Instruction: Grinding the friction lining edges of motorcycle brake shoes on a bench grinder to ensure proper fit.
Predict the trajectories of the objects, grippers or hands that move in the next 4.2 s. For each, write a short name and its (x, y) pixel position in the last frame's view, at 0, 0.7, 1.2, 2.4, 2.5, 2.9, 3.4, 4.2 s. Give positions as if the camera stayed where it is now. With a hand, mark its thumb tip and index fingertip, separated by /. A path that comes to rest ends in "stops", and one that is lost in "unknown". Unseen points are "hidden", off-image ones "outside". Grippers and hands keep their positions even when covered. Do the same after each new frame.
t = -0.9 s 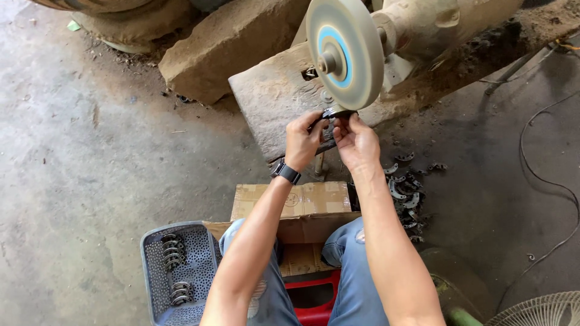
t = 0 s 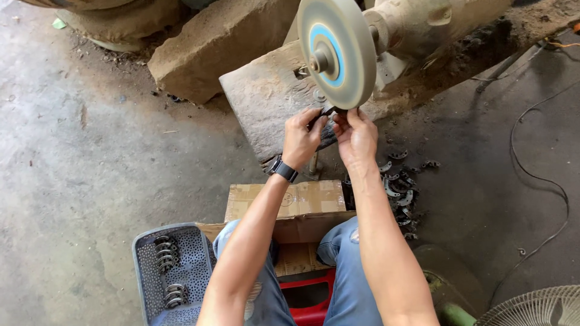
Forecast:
curved black brake shoe: (331, 110) (321, 111) (329, 115) (332, 108) (330, 107) (314, 105) (333, 113) (319, 108)
left hand: (325, 118)/(322, 111) (315, 124)/(312, 116) (321, 124)/(319, 115) (324, 115)/(321, 108) (325, 114)/(322, 107) (303, 120)/(302, 113) (323, 123)/(320, 117) (314, 122)/(312, 117)
right hand: (354, 107)/(347, 103) (340, 108)/(334, 105) (348, 113)/(339, 110) (352, 107)/(344, 104) (354, 107)/(346, 104) (333, 103)/(326, 100) (351, 108)/(345, 103) (340, 107)/(334, 102)

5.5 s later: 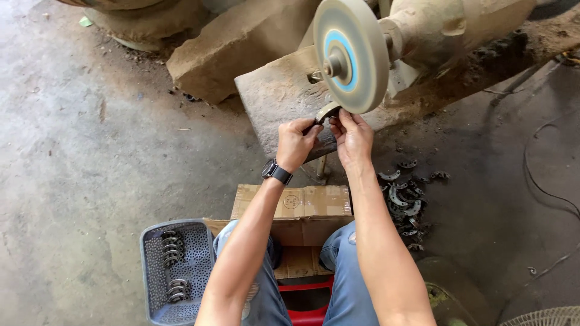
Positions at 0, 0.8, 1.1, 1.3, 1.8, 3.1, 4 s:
left hand: (320, 126)/(318, 126) (316, 125)/(317, 122) (319, 123)/(317, 118) (322, 119)/(321, 112) (322, 122)/(319, 117) (313, 121)/(312, 113) (332, 114)/(329, 106)
right hand: (344, 108)/(341, 105) (341, 111)/(337, 106) (345, 111)/(341, 106) (351, 110)/(346, 106) (347, 108)/(343, 104) (340, 106)/(334, 102) (357, 107)/(351, 105)

